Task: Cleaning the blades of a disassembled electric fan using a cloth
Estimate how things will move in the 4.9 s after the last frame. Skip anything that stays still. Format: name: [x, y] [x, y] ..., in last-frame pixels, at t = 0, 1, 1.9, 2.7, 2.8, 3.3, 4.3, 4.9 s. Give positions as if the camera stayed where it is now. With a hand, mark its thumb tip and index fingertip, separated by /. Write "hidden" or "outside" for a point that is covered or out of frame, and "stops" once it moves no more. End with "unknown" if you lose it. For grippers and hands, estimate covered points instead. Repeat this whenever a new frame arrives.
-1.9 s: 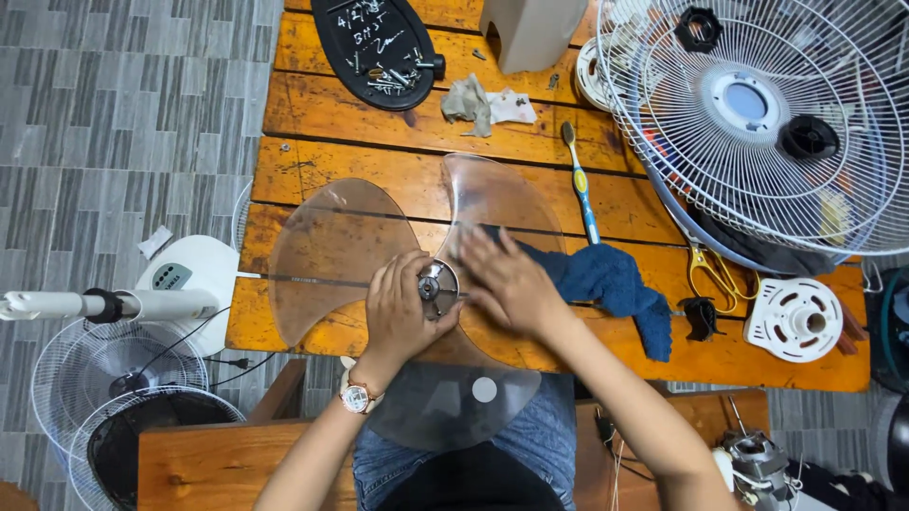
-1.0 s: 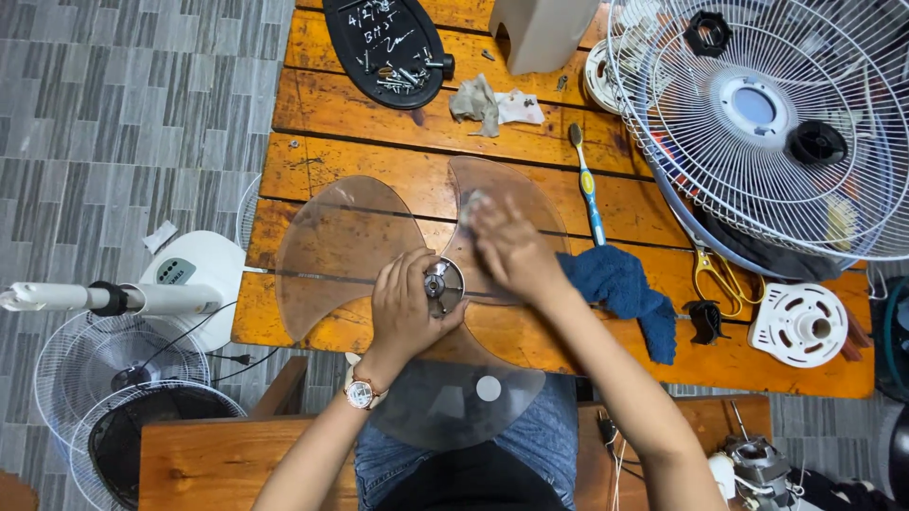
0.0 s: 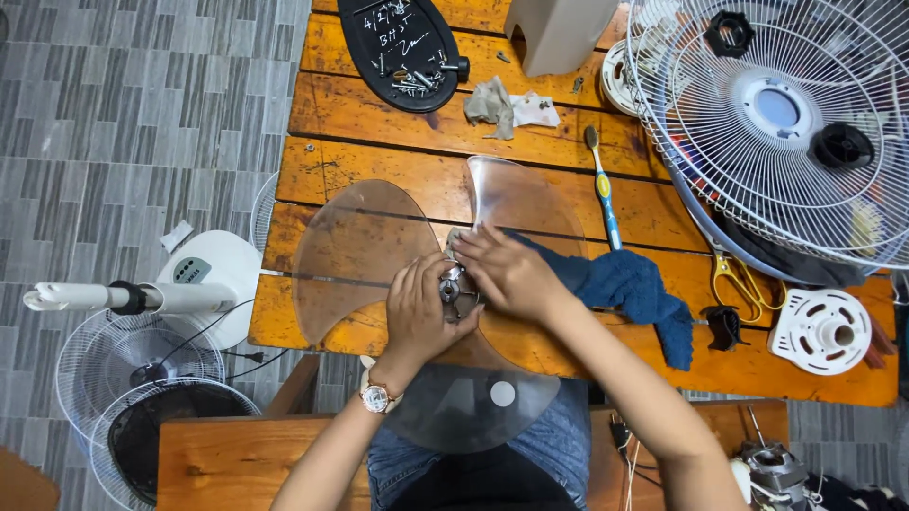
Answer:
translucent three-blade fan propeller: [453, 288] [456, 292] [449, 300] [364, 277] [362, 276] [366, 271] stops
small dirty grey wiping cloth: [459, 240] [497, 303] [560, 290] [545, 303] [517, 313] [483, 276] [487, 341] [478, 304]
left hand: [482, 308]/[451, 269] [486, 310]/[454, 268] [440, 310]/[438, 321] [380, 254]/[352, 249] [377, 255]/[351, 250] [374, 247]/[343, 244] stops
right hand: [466, 270]/[456, 261] [512, 332]/[501, 323] [560, 302]/[563, 296] [557, 312]/[554, 310] [524, 324]/[521, 323] [468, 307]/[482, 264] [482, 396]/[485, 339] [467, 358]/[475, 301]

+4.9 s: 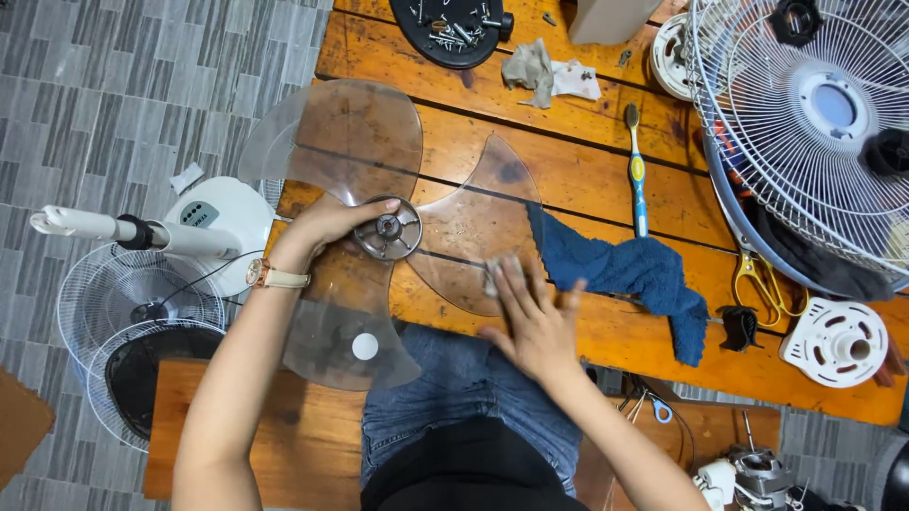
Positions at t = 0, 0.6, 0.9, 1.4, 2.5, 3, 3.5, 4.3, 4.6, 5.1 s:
small dirty grey wiping cloth: [496, 274] [459, 244] [472, 287] [478, 307] [482, 238] [497, 190] [488, 174] [497, 183] [483, 159] [481, 174]
right hand: [478, 327]/[492, 270] [431, 302]/[450, 242] [461, 339]/[469, 282] [465, 358]/[473, 305] [460, 280]/[480, 227] [466, 232]/[492, 184] [463, 210]/[485, 165] [479, 232]/[492, 185] [462, 192]/[476, 154] [459, 221]/[470, 176]

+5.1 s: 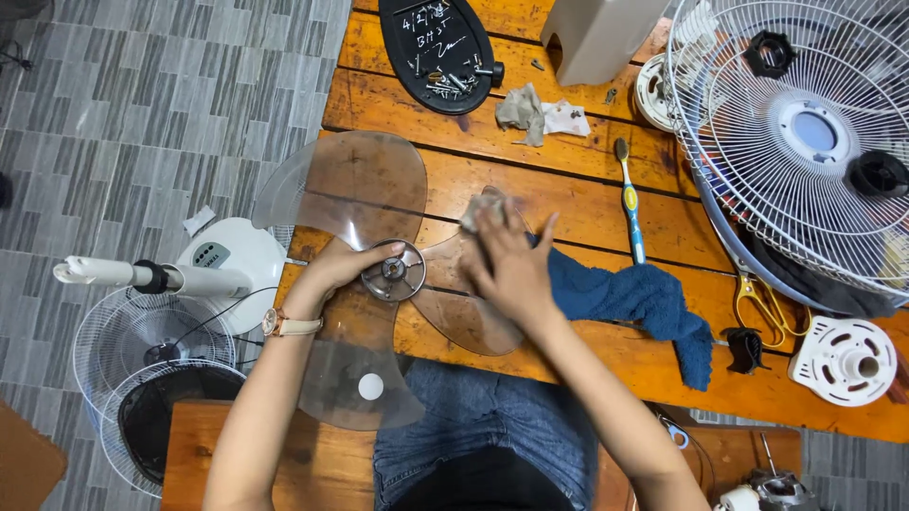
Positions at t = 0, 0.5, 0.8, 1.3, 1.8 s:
translucent three-blade fan propeller: [392, 270] [389, 270] [358, 264] [293, 342] [315, 319]
small dirty grey wiping cloth: [480, 212] [532, 270] [601, 281] [588, 287] [587, 289]
left hand: [410, 251]/[384, 229] [398, 249]/[377, 238] [363, 239]/[359, 240] [244, 327]/[281, 288] [264, 301]/[305, 269]
right hand: [461, 256]/[469, 214] [534, 283]/[537, 275] [600, 286]/[609, 274] [596, 290]/[595, 284] [594, 292]/[592, 286]

